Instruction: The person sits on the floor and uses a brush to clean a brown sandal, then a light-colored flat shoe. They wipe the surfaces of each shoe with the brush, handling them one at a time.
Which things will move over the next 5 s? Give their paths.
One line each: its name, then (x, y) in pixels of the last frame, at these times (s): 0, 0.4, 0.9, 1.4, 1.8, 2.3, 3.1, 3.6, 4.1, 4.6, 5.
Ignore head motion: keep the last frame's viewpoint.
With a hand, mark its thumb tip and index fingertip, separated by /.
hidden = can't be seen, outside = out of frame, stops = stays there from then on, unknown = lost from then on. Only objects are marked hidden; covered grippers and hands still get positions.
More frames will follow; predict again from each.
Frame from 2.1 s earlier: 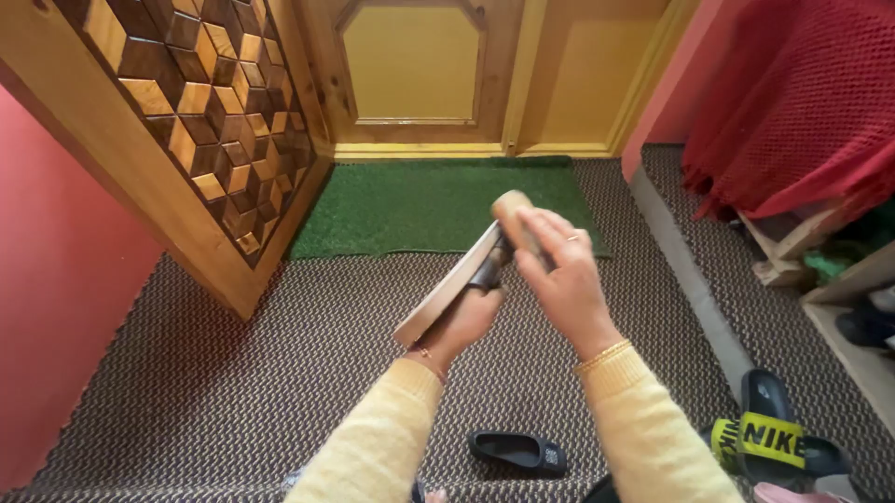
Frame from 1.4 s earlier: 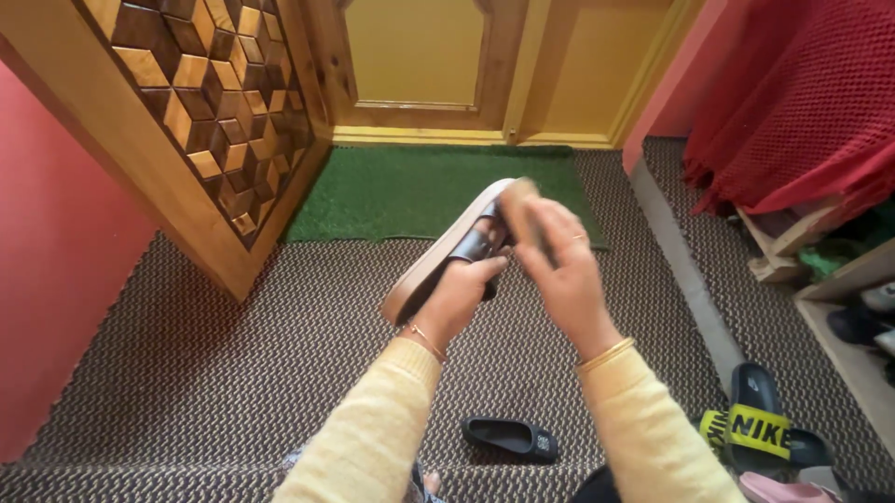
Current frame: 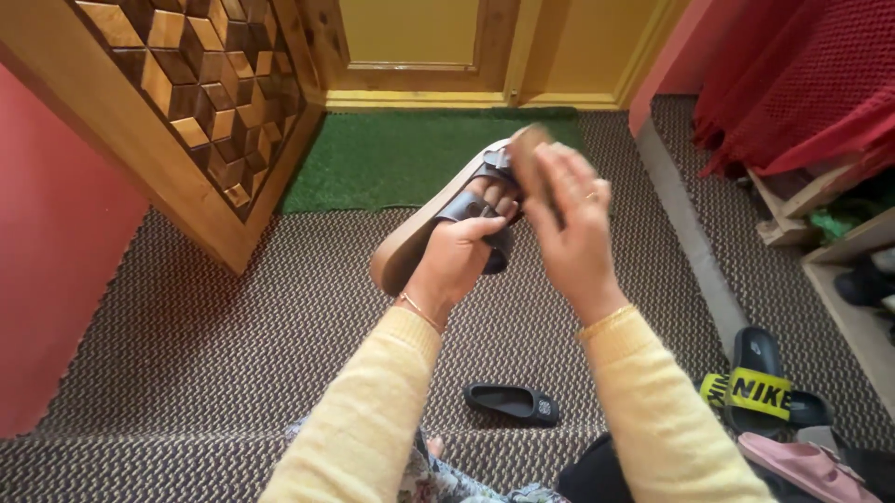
brown buckled sandal: (450, 217) (457, 213) (456, 198) (471, 209) (469, 209) (456, 198) (477, 206) (481, 215) (484, 217) (481, 214) (462, 207)
wooden shoe brush: (534, 170) (540, 175) (531, 176) (516, 172) (522, 175) (547, 184) (512, 172) (545, 173) (548, 182) (535, 179) (514, 190)
left hand: (500, 221)/(510, 166) (497, 210)/(512, 168) (435, 174)/(482, 150) (455, 192)/(498, 166) (461, 195)/(500, 175) (402, 183)/(459, 150) (430, 189)/(483, 157) (427, 193)/(473, 162) (432, 188)/(483, 162) (432, 183)/(477, 154) (422, 174)/(460, 144)
right hand: (534, 206)/(545, 156) (530, 204)/(551, 149) (539, 215)/(535, 163) (531, 209)/(517, 160) (539, 209)/(522, 162) (554, 210)/(549, 165) (530, 208)/(517, 164) (548, 197)/(563, 145) (550, 195)/(572, 146) (530, 205)/(551, 154) (516, 211)/(529, 160)

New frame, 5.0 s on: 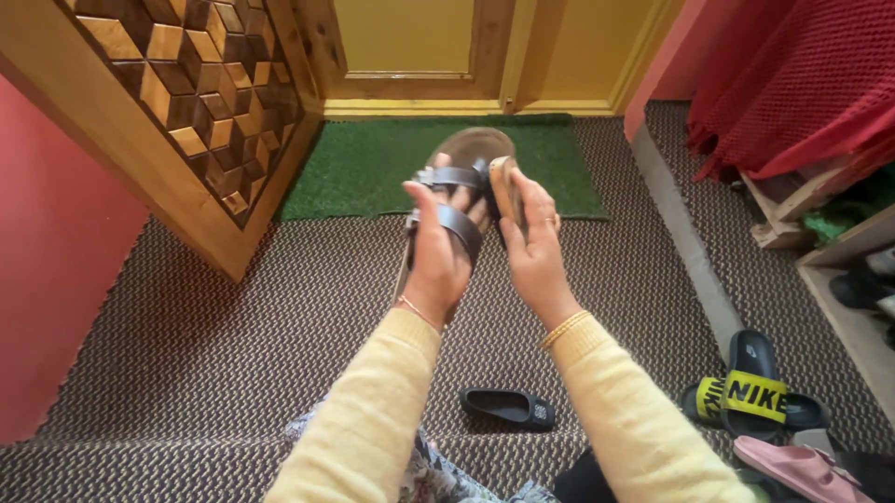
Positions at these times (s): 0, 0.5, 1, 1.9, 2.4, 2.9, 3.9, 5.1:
brown buckled sandal: (454, 217) (448, 229) (448, 231) (455, 221) (468, 228) (470, 227) (458, 236) (458, 217)
wooden shoe brush: (505, 200) (515, 187) (511, 186) (508, 201) (527, 195) (535, 189) (523, 182) (515, 203)
left hand: (415, 185)/(452, 155) (485, 207)/(488, 169) (487, 209)/(478, 167) (383, 195)/(435, 163) (410, 195)/(458, 170) (419, 195)/(460, 169) (487, 206)/(502, 196) (441, 195)/(483, 170)
right hand: (507, 220)/(518, 170) (522, 218)/(528, 169) (518, 217)/(524, 168) (508, 227)/(522, 181) (527, 220)/(543, 175) (534, 213)/(548, 169) (524, 210)/(533, 162) (525, 233)/(514, 189)

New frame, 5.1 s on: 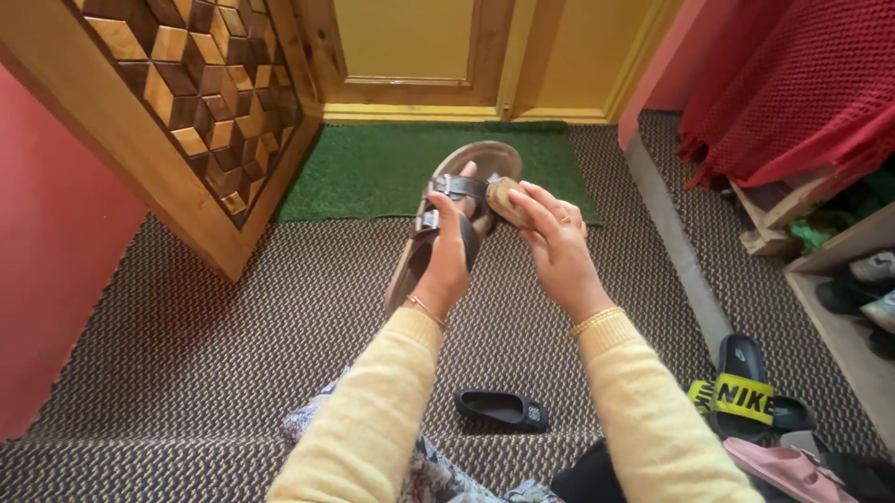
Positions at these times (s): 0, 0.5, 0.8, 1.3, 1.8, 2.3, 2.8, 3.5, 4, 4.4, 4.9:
brown buckled sandal: (454, 217) (454, 223) (473, 249) (473, 247) (472, 245) (494, 251) (489, 260) (485, 254) (466, 241) (460, 235) (478, 246)
wooden shoe brush: (510, 203) (519, 196) (493, 197) (484, 200) (484, 197) (494, 199) (480, 213) (540, 187) (534, 187) (529, 192) (520, 188)
left hand: (437, 194)/(479, 170) (446, 192)/(489, 176) (491, 212)/(525, 202) (480, 211)/(526, 203) (475, 207)/(520, 197) (470, 209)/(521, 198) (479, 220)/(515, 209) (487, 221)/(514, 198) (526, 244)/(503, 183) (519, 235)/(498, 178) (415, 201)/(472, 175)
right hand: (520, 232)/(510, 189) (530, 223)/(521, 182) (523, 232)/(498, 193) (511, 230)/(489, 196) (514, 230)/(487, 195) (517, 234)/(496, 195) (506, 244)/(485, 209) (545, 217)/(548, 172) (540, 223)/(538, 175) (537, 228)/(532, 180) (522, 219)/(535, 175)

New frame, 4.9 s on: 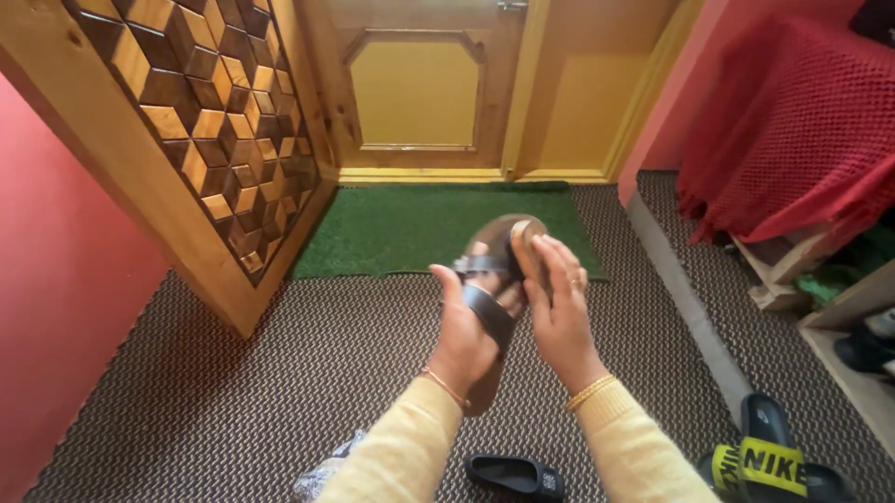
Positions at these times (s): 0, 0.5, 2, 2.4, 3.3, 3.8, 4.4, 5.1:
brown buckled sandal: (489, 307) (439, 278) (439, 273) (484, 252) (500, 254) (451, 268) (481, 272) (475, 258)
wooden shoe brush: (529, 254) (479, 315) (486, 299) (475, 280) (475, 273) (491, 294) (516, 270) (481, 278)
left hand: (430, 265)/(484, 241) (361, 262)/(420, 223) (368, 259)/(422, 219) (415, 261)/(471, 227) (434, 263)/(488, 235) (393, 259)/(444, 221) (510, 294)/(500, 264) (515, 296)/(517, 282)
right hand: (532, 283)/(542, 242) (485, 337)/(484, 292) (493, 318)/(489, 277) (492, 313)/(485, 273) (492, 308)/(488, 271) (490, 316)/(500, 272) (527, 295)/(525, 254) (507, 312)/(488, 278)

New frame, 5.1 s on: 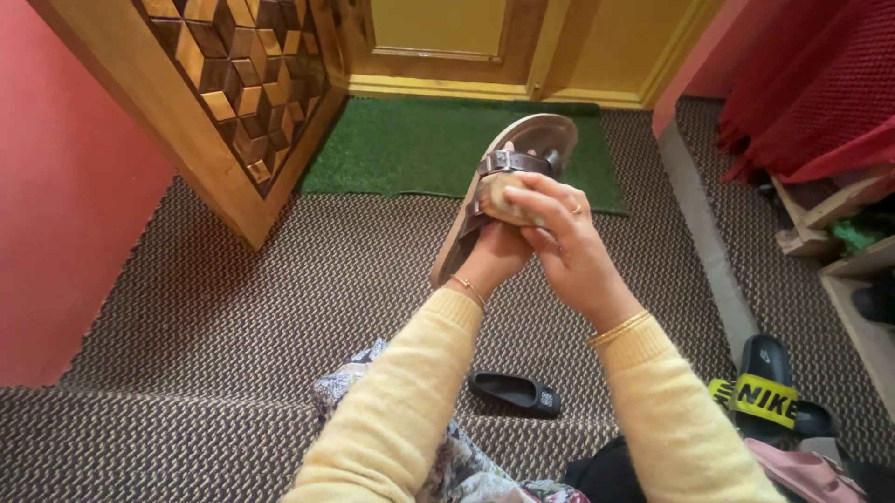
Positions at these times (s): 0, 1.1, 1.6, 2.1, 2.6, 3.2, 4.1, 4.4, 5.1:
brown buckled sandal: (496, 182) (478, 201) (475, 214) (480, 215) (481, 209) (485, 213) (506, 196) (516, 205) (491, 199)
wooden shoe brush: (509, 200) (474, 228) (509, 211) (519, 201) (525, 192) (508, 235) (614, 192) (611, 209) (620, 208)
left hand: (535, 226)/(538, 210) (526, 221)/(525, 205) (521, 231)/(524, 204) (521, 213)/(525, 183) (524, 225)/(528, 209) (540, 229)/(541, 224) (531, 220)/(555, 195) (558, 254)/(572, 200) (514, 186)/(537, 174)
right hand: (534, 238)/(518, 200) (515, 255)/(481, 229) (538, 230)/(496, 208) (548, 232)/(512, 200) (553, 223)/(522, 191) (539, 250)/(501, 225) (639, 187)/(617, 160) (594, 206)/(604, 163) (633, 183)/(620, 171)

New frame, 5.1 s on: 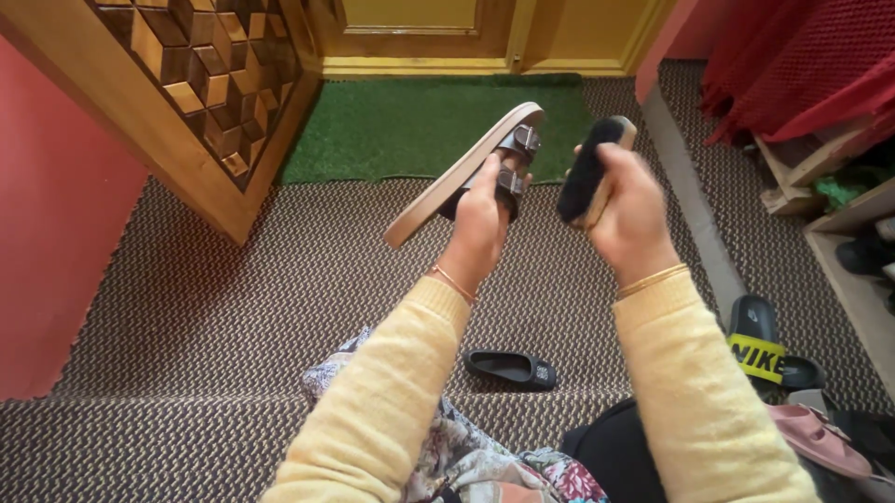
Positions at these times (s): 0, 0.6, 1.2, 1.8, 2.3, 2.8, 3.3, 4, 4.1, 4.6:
brown buckled sandal: (466, 173) (481, 194) (481, 182) (491, 185) (481, 173) (492, 167) (495, 181) (498, 185) (478, 182) (484, 184)
wooden shoe brush: (596, 173) (535, 166) (550, 165) (568, 164) (564, 190) (622, 143) (550, 174) (536, 178) (494, 198) (519, 167)
left hand: (488, 158)/(511, 144) (536, 196)/(539, 161) (536, 198)/(532, 151) (538, 205)/(549, 175) (516, 165)/(529, 161) (544, 195)/(548, 170) (545, 211)/(550, 195) (546, 207)/(546, 189) (543, 200)/(542, 180) (543, 211)/(541, 185)
right hand: (607, 147)/(594, 135) (534, 195)/(541, 138) (550, 194)/(553, 142) (585, 167)/(581, 108) (585, 184)/(566, 130) (611, 165)/(642, 97) (569, 192)/(542, 146) (561, 186)/(530, 153) (539, 217)/(499, 189) (544, 198)/(524, 154)

